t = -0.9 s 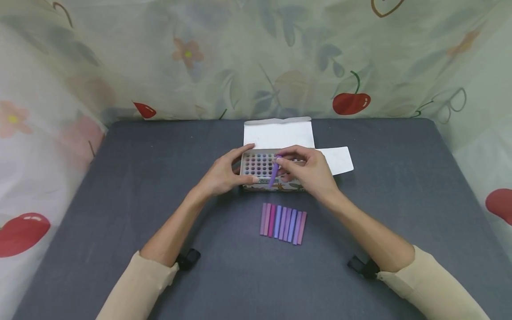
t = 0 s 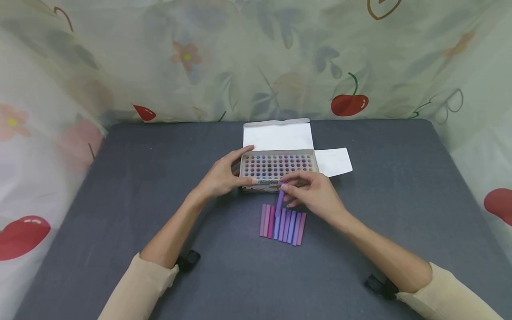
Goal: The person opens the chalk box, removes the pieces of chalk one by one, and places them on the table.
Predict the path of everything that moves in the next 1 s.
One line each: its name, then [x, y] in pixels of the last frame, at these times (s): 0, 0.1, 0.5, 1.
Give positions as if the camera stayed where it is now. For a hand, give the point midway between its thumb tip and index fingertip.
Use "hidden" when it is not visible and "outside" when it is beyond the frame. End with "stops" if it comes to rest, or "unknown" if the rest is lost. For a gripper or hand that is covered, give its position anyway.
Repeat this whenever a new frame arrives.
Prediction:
purple chalk stick: [280, 201] [279, 203] [278, 216] [275, 218]
right hand: [279, 185] [279, 188] [277, 198] [275, 201]

